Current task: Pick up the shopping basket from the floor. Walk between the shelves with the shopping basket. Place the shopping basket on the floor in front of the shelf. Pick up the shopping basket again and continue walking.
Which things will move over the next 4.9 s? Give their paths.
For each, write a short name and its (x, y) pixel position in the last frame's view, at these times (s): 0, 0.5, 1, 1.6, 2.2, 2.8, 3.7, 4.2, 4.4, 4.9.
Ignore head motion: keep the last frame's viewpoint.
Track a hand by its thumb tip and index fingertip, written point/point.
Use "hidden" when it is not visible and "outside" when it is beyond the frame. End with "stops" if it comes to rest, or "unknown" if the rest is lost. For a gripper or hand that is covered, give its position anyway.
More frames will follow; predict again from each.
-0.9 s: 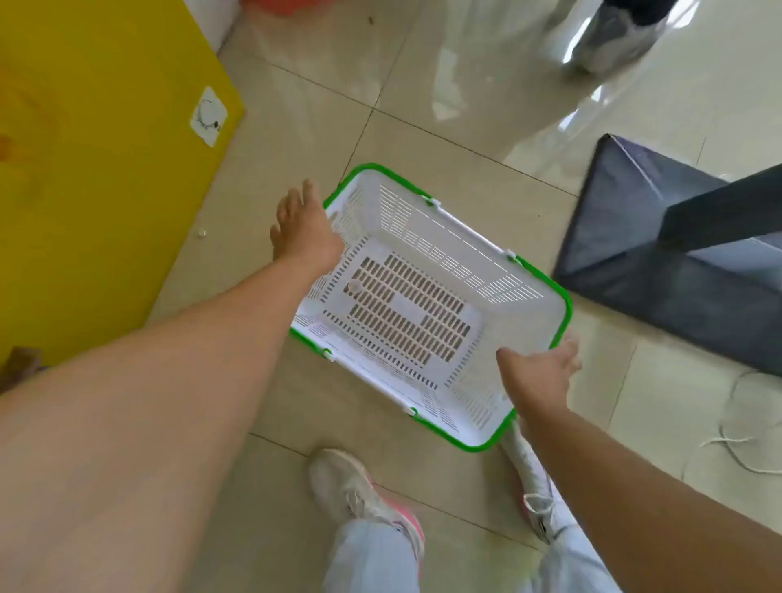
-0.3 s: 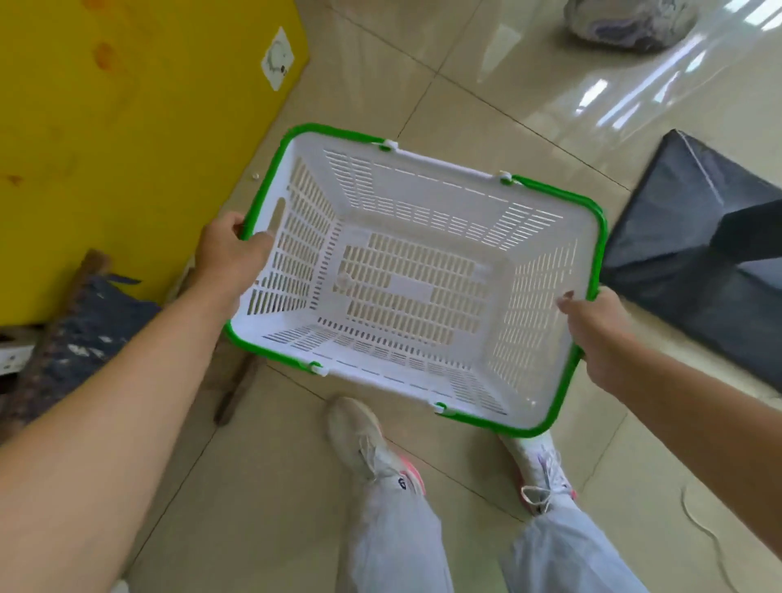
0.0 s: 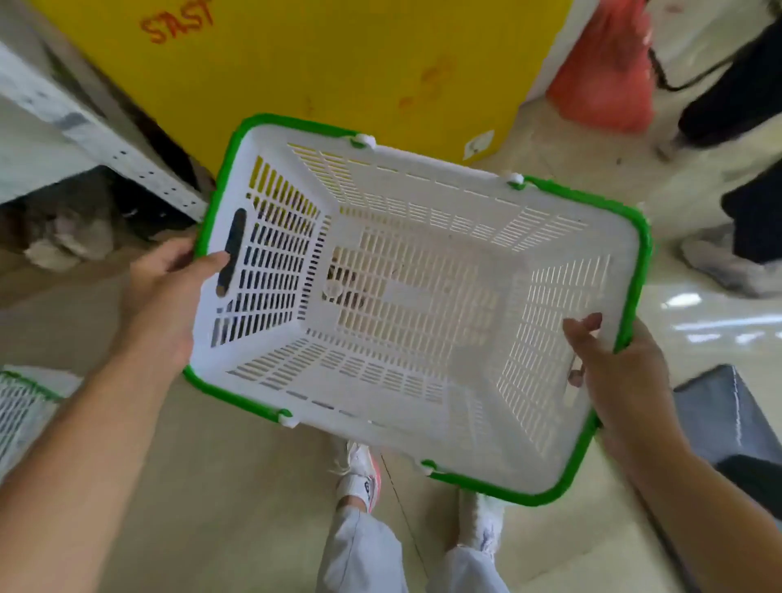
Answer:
white shopping basket with green handles: (413, 303) outside outside outside outside outside outside outside outside outside
left hand: (227, 256)/(225, 241) outside outside outside outside outside outside outside outside outside
right hand: (571, 317)/(578, 327) outside outside outside outside outside outside outside outside outside

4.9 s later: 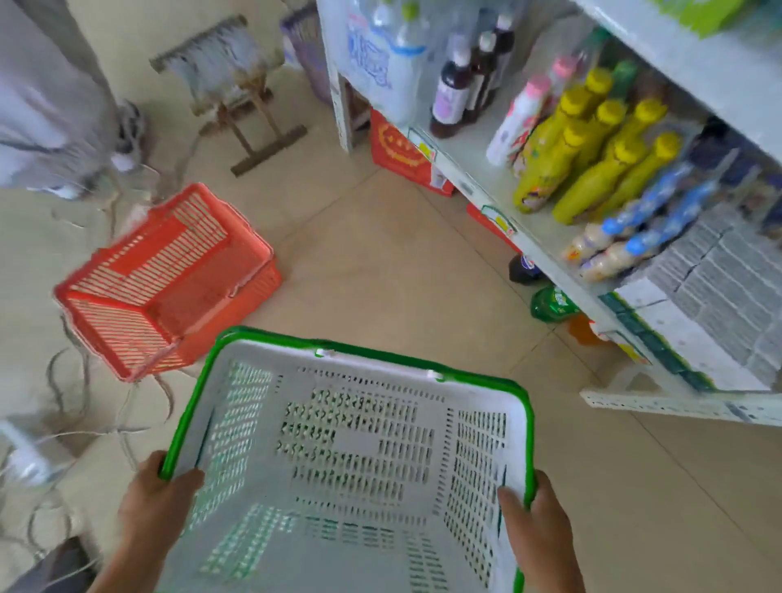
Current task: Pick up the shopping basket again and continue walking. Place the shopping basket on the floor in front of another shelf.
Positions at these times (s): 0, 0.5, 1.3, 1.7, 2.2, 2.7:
white shopping basket with green handles: (354, 459) (81, 340) (154, 264) (165, 267) (245, 247) (457, 296)
green shopping basket: (348, 452) (173, 368) hidden hidden (285, 288) hidden
left hand: (206, 472)/(194, 474) outside (85, 336)/(68, 338) (91, 325)/(88, 330) (151, 278)/(139, 278) (384, 247)/(388, 239)
right hand: (502, 483)/(509, 484) (207, 226)/(217, 229) (228, 197)/(236, 198) (233, 209)/(242, 212) (345, 216)/(344, 222) (541, 362)/(547, 365)

